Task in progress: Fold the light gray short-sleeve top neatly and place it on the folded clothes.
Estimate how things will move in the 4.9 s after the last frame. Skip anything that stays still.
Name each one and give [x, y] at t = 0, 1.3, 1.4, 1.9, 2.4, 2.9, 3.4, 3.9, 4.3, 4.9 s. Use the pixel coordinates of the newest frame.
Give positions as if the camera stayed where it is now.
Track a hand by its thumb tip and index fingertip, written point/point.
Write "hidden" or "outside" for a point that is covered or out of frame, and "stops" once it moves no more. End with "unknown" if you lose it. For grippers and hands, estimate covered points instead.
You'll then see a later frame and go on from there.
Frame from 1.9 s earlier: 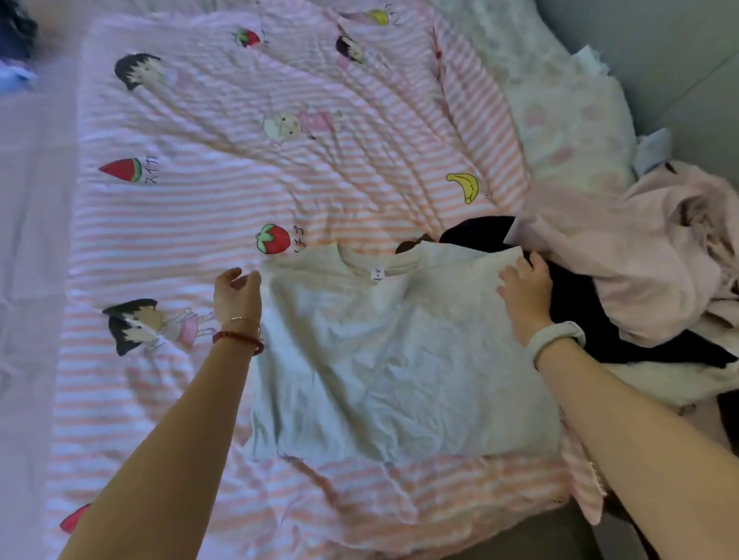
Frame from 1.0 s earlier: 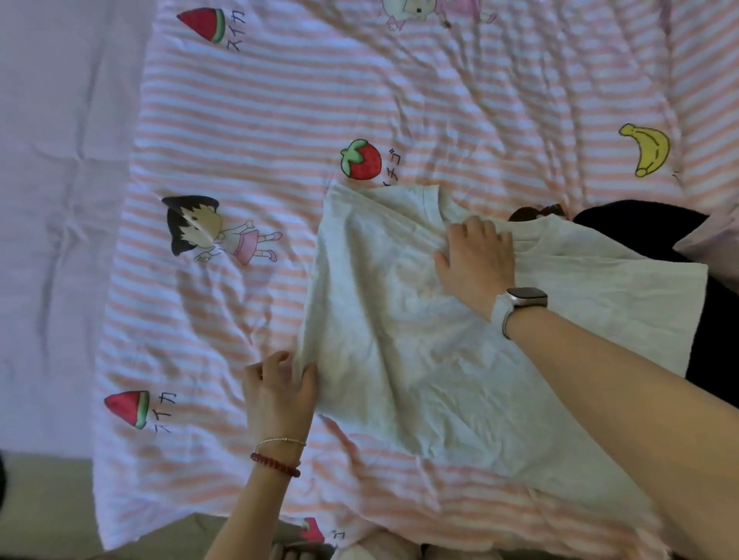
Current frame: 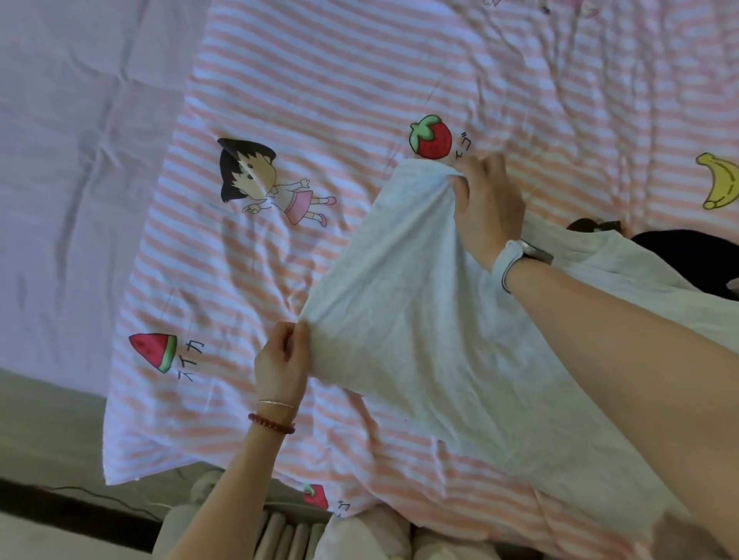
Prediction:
light gray short-sleeve top: [502, 346] [529, 340] [524, 337] [507, 331] [506, 325] [520, 338] [514, 333] [430, 301] [428, 298] [417, 290]
left hand: [302, 322]/[306, 340] [546, 197]/[535, 196] [547, 200]/[540, 193] [580, 400]/[590, 361] [570, 394]/[595, 352] [561, 398]/[563, 354] [426, 315]/[439, 314] [365, 326]/[365, 323] [381, 338]/[371, 334] [352, 325]/[341, 321]
right hand: [459, 173]/[458, 160] outside outside [692, 428]/[722, 408] [662, 445]/[660, 444] [659, 436]/[647, 437] [570, 334]/[565, 300] [462, 287]/[454, 270] [454, 209]/[425, 178] [409, 179]/[401, 152]

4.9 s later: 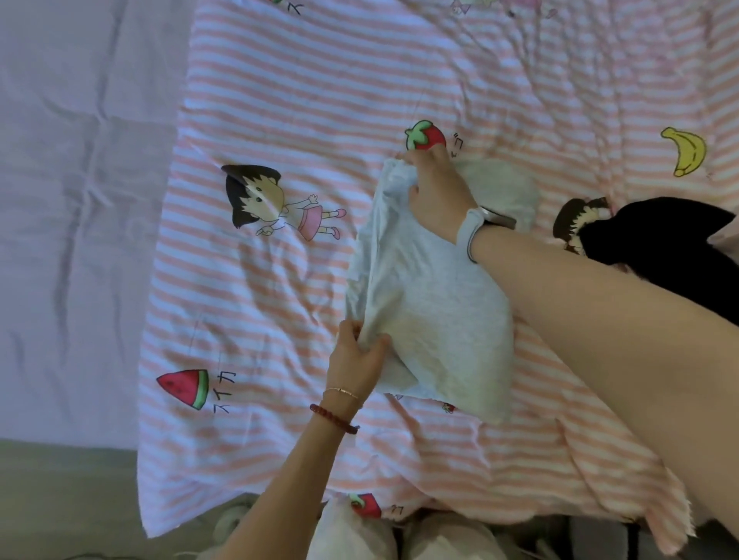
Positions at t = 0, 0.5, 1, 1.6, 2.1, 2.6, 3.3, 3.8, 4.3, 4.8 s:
light gray short-sleeve top: [441, 286] [438, 286] [437, 286] [433, 282] [432, 280] [431, 280] [433, 279] [436, 318] [461, 302] [459, 257]
left hand: [384, 330]/[372, 328] [405, 333]/[414, 345] [371, 340]/[347, 325] [400, 210]/[389, 207] [395, 235]/[365, 190] [422, 281]/[421, 252] [371, 310]/[351, 296] [350, 373]/[341, 376] [366, 272]/[371, 262] [413, 250]/[393, 238]
right hand: [418, 183]/[405, 158] [457, 290]/[449, 251] [470, 298]/[468, 256] [467, 299]/[470, 256] [456, 312]/[470, 276] [468, 346]/[479, 315] [484, 356]/[488, 359] [490, 406]/[514, 372] [562, 333]/[560, 323] [527, 240]/[529, 243]

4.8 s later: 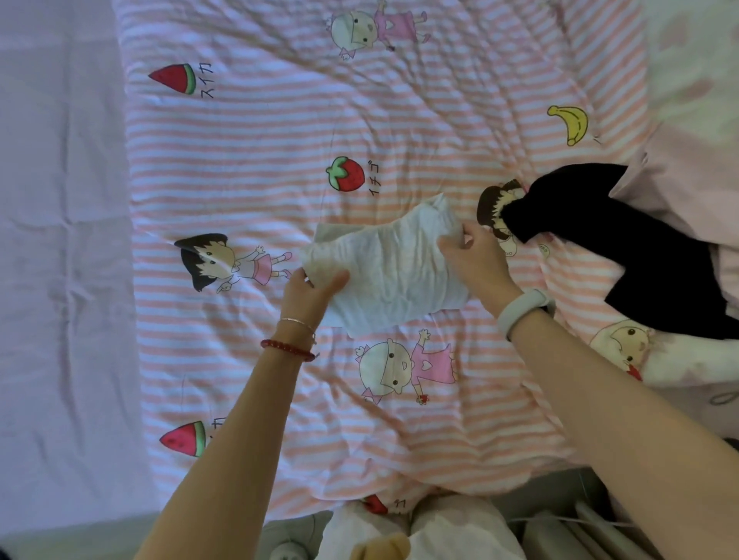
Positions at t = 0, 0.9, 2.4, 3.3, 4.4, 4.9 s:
light gray short-sleeve top: [389, 268] [400, 259] [371, 350] [366, 356] [382, 355] [462, 358]
left hand: [346, 273]/[331, 265] [353, 284]/[345, 294] [278, 406]/[301, 406] [289, 370]/[304, 374] [358, 408]/[353, 385] [512, 418]/[493, 414]
right hand: [441, 239]/[447, 240] [472, 234]/[479, 235] [347, 442]/[340, 391] [366, 416]/[340, 402] [427, 316]/[412, 317] [579, 330]/[578, 324]

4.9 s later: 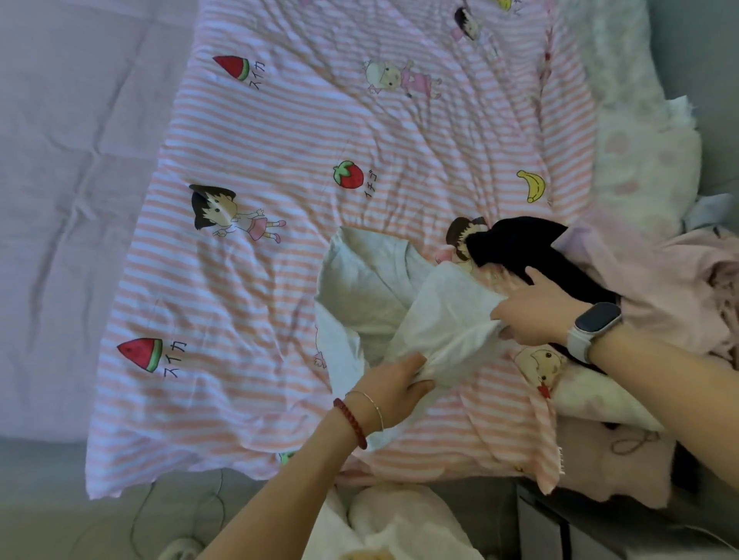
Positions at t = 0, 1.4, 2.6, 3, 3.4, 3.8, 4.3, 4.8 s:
light gray short-sleeve top: [404, 329] [355, 318] [354, 323] [377, 280] [364, 311] [355, 327] [355, 322] [351, 331]
left hand: [431, 377]/[418, 375] [291, 332]/[278, 334] [359, 242]/[358, 231] [383, 194]/[380, 175] [316, 288]/[325, 292] [301, 353]/[316, 333] [373, 326]/[366, 289] [341, 334]/[344, 301]
right hand: [500, 326]/[502, 324] [425, 253]/[431, 231] [413, 265]/[417, 263] [447, 227]/[453, 228] [421, 351]/[412, 323] [367, 390]/[359, 361] [385, 321]/[385, 299] [373, 335]/[387, 314]

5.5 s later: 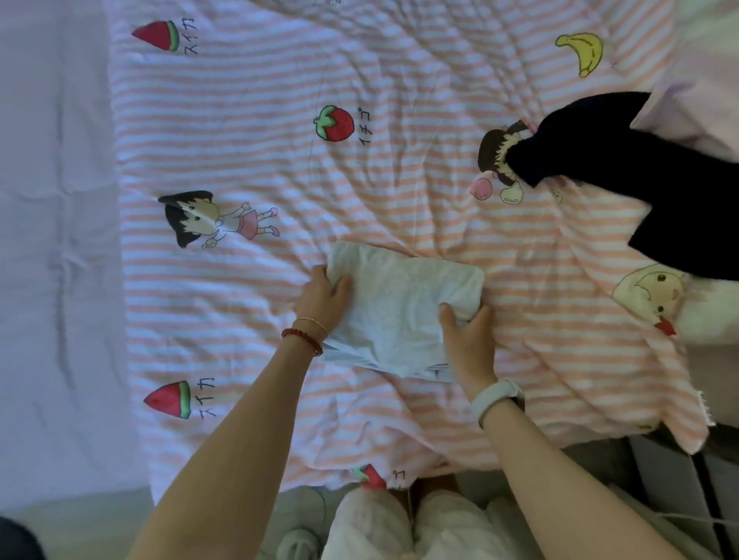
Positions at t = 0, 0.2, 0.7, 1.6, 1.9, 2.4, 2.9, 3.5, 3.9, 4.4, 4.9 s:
light gray short-sleeve top: [398, 309] [396, 324] [181, 520] outside outside outside outside outside outside outside outside
left hand: [346, 274]/[327, 270] [330, 300]/[312, 292] outside/[76, 556] outside outside outside outside outside outside outside outside
right hand: [442, 302]/[461, 303] [446, 313]/[464, 297] [198, 452]/[211, 420] outside outside outside outside outside outside outside outside

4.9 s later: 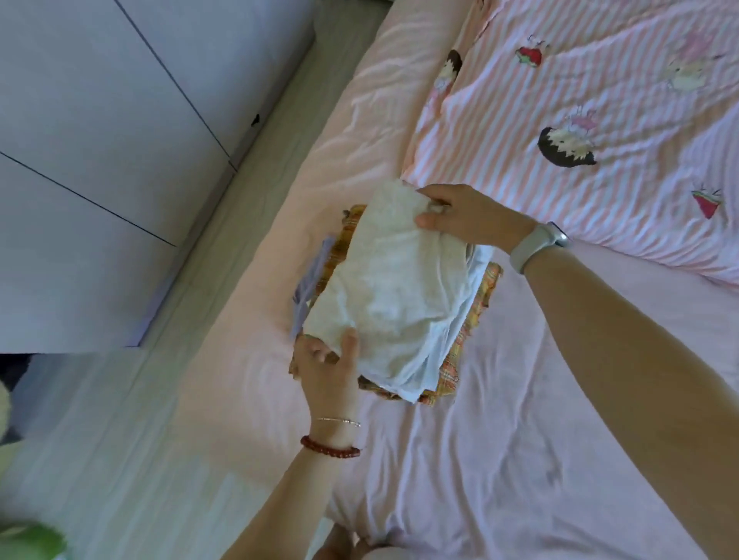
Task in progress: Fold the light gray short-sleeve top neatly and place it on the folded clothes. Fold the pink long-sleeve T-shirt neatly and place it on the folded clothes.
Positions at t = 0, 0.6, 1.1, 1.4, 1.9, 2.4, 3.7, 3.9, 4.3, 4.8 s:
left hand: [351, 332]/[329, 347] [415, 353]/[380, 304] [413, 313]/[398, 266] [606, 456]/[589, 413] outside outside outside outside outside outside
right hand: [413, 214]/[404, 202] [392, 267]/[381, 237] [502, 299]/[495, 269] outside outside outside outside outside outside outside

